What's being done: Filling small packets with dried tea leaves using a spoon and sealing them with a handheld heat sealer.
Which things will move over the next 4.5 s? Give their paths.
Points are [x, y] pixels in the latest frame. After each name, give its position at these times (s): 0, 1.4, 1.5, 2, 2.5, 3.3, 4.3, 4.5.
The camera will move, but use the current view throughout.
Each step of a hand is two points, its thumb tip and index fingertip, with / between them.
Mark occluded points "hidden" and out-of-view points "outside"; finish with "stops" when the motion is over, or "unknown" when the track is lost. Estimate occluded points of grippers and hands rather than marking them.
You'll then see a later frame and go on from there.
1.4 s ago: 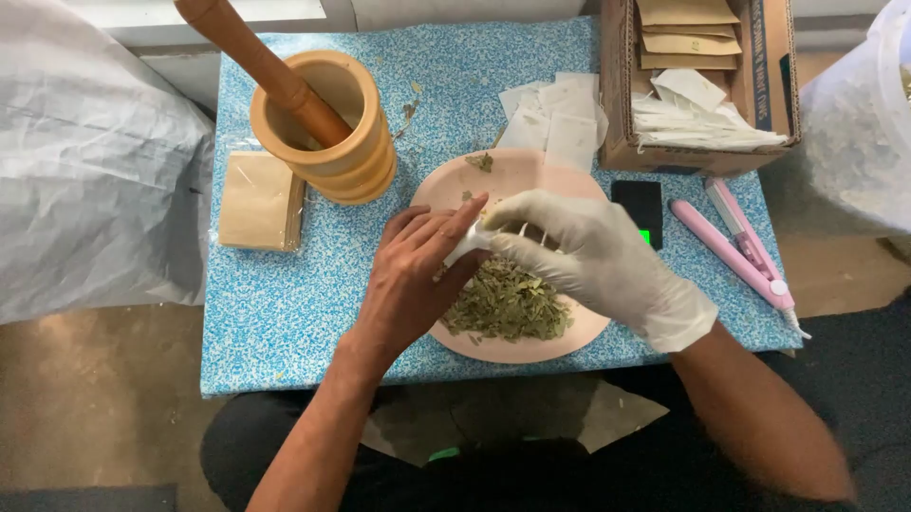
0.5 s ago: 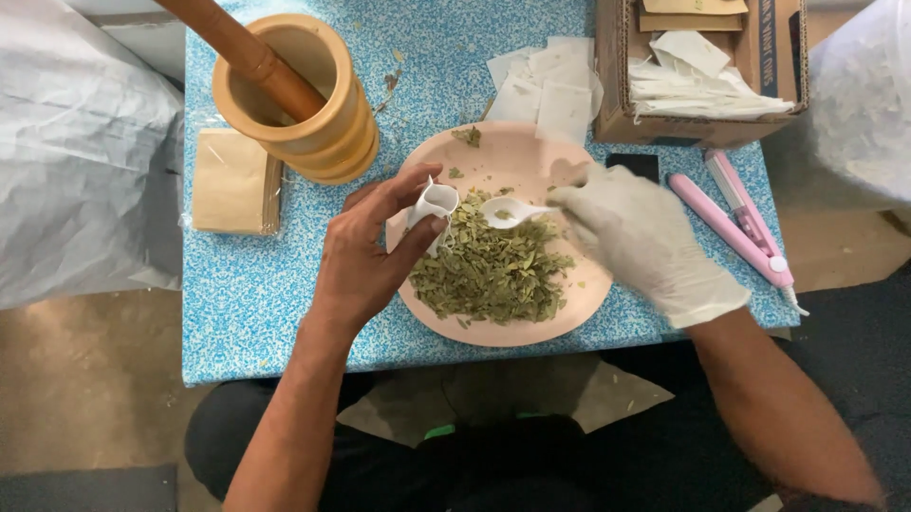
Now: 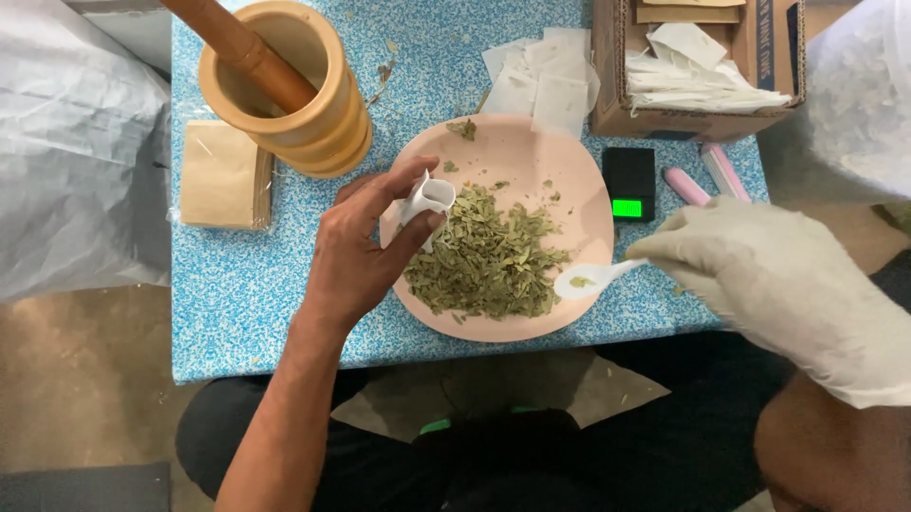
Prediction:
white plastic spoon: [605, 274] [589, 201] [577, 207] [560, 220] [559, 206] [553, 203] [591, 173] [570, 180]
white tea bag packet: [430, 202] [444, 216] [444, 217] [443, 220] [440, 217] [425, 212] [460, 231] [463, 231]
left hand: [437, 215]/[434, 166] [454, 235]/[454, 180] [454, 235]/[454, 179] [455, 238]/[456, 184] [451, 234]/[450, 180] [437, 228]/[434, 176] [471, 251]/[472, 197] [475, 251]/[475, 198]
right hand: [659, 268]/[631, 260] [628, 196]/[611, 186] [620, 205]/[598, 191] [581, 223]/[566, 199] [592, 168]/[580, 157] [574, 173]/[556, 191] [646, 128]/[609, 153] [624, 138]/[591, 156]

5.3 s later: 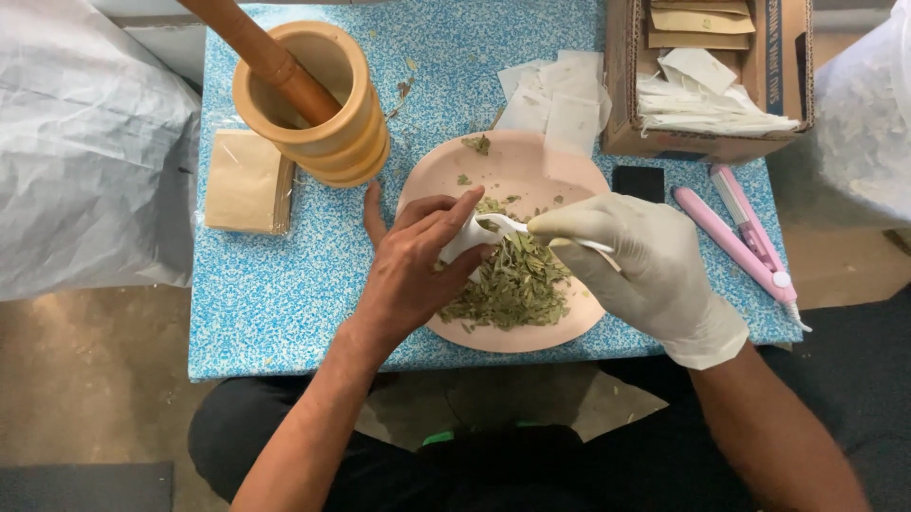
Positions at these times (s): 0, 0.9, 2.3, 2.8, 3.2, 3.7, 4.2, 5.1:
white plastic spoon: [524, 228] [589, 185] [549, 219] [596, 184] [576, 192] [543, 221] [600, 233] [535, 258]
white tea bag packet: [470, 239] [461, 229] [466, 234] [470, 240] [479, 243] [477, 240] [441, 215] [436, 222]
left hand: [485, 252]/[479, 194] [476, 248]/[470, 190] [480, 256]/[477, 202] [487, 261]/[484, 206] [495, 264]/[491, 199] [494, 256]/[488, 193] [463, 228]/[444, 164] [460, 236]/[443, 169]
right hand: [557, 243]/[538, 223] [622, 146]/[607, 163] [571, 177]/[555, 198] [646, 141]/[607, 166] [623, 157]/[590, 171] [582, 230]/[558, 207] [654, 194]/[634, 199] [563, 258]/[553, 250]

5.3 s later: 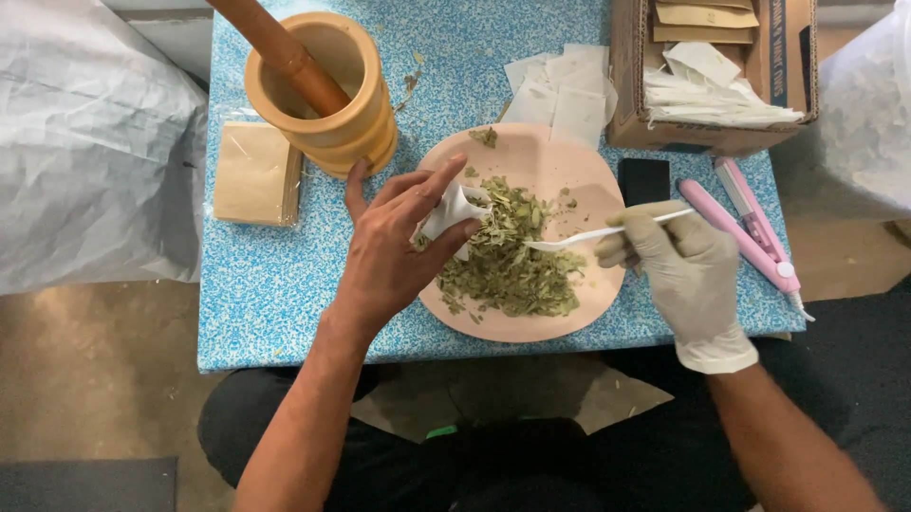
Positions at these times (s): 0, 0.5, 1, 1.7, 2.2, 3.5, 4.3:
white plastic spoon: [587, 236] [602, 279] [586, 253] [624, 203] [585, 202] [590, 269] [582, 249]
white tea bag packet: [453, 213] [459, 216] [468, 226] [484, 239] [484, 237] [471, 224] [475, 228]
left hand: [474, 228]/[461, 162] [480, 233]/[469, 167] [484, 243]/[481, 177] [501, 259]/[500, 192] [500, 255]/[495, 187] [491, 238]/[483, 177] [495, 246]/[490, 184]
right hand: [629, 220]/[611, 220] [628, 247]/[616, 271] [623, 230]/[600, 244] [685, 175]/[646, 187] [634, 188]/[607, 185] [621, 236]/[602, 258] [626, 226]/[598, 239]

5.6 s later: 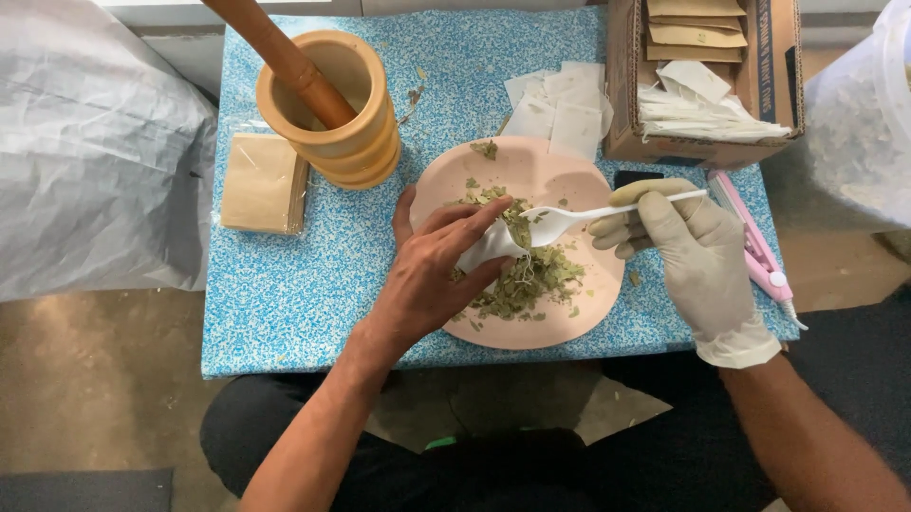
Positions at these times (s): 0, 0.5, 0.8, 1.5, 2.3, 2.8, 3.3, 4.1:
white plastic spoon: [589, 215] [577, 228] [576, 231] [637, 224] [590, 230] [612, 221] [629, 206] [586, 210]
left hand: [507, 265]/[505, 200] [505, 260]/[503, 199] [505, 261]/[503, 200] [500, 254]/[495, 193] [502, 255]/[493, 184] [509, 257]/[502, 179] [500, 259]/[498, 196] [501, 258]/[496, 196]
right hand: [646, 193]/[612, 202] [629, 237]/[605, 217] [629, 246]/[604, 223] [686, 192]/[656, 211] [628, 202]/[605, 215] [659, 196]/[632, 207] [681, 182]/[647, 192] [639, 197]/[612, 193]

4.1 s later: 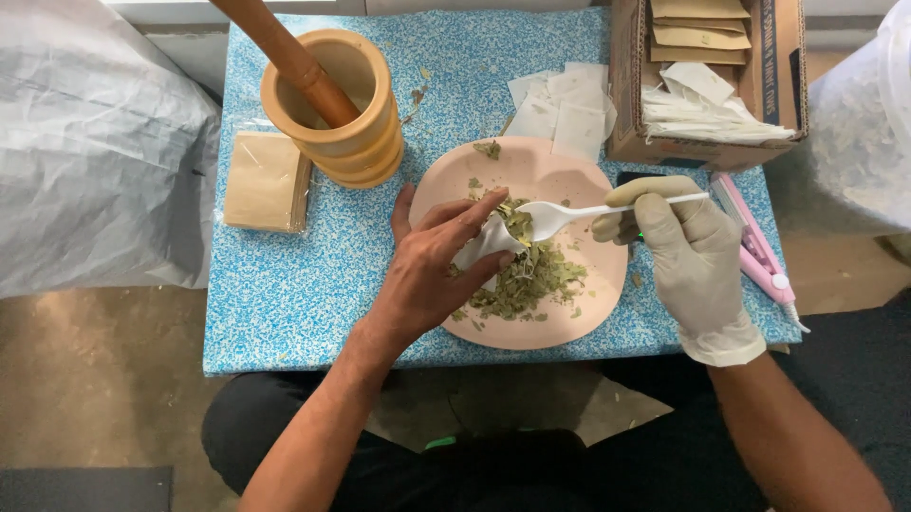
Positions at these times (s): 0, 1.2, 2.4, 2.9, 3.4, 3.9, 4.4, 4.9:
white plastic spoon: [589, 210] [594, 214] [582, 243] [574, 237] stops
white tea bag packet: [487, 246] [487, 245] [482, 237] [493, 244] [490, 244] [496, 241] [507, 246] [523, 237]
left hand: [504, 259]/[500, 196] [505, 260]/[501, 195] [509, 254]/[494, 182] [517, 255]/[508, 188] [513, 252]/[507, 187] [515, 250]/[510, 188] [520, 256]/[516, 193] [499, 230]/[510, 200]
right hand: [642, 198]/[615, 194] [652, 202]/[624, 200] [596, 270]/[593, 244] [575, 264]/[576, 240] [543, 251]/[545, 245] [533, 259]/[545, 237] [546, 240]/[547, 231] [556, 234]/[557, 222]

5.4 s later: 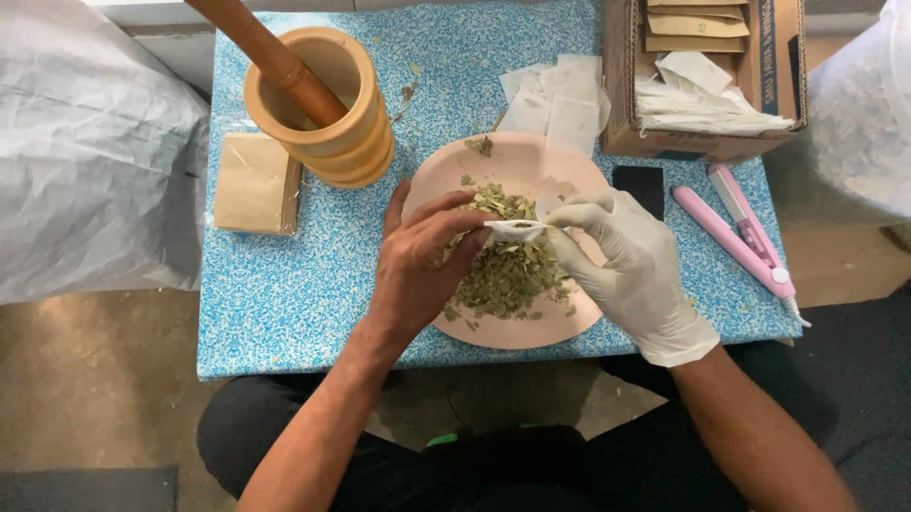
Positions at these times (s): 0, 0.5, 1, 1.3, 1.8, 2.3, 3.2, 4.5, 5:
left hand: [485, 229]/[492, 217] [487, 229]/[491, 217] [485, 228]/[488, 214] [490, 238]/[495, 222] [489, 237]/[494, 226] [505, 252]/[492, 241] [507, 253]/[497, 205] [492, 237]/[487, 224] [491, 237]/[489, 225]
right hand: [550, 231]/[549, 220] [542, 235]/[544, 217] [524, 237]/[531, 223] [529, 232]/[536, 223] [529, 232]/[539, 225] [545, 215]/[532, 231] [521, 236]/[525, 231] [542, 219]/[532, 217] [530, 223]/[525, 215]

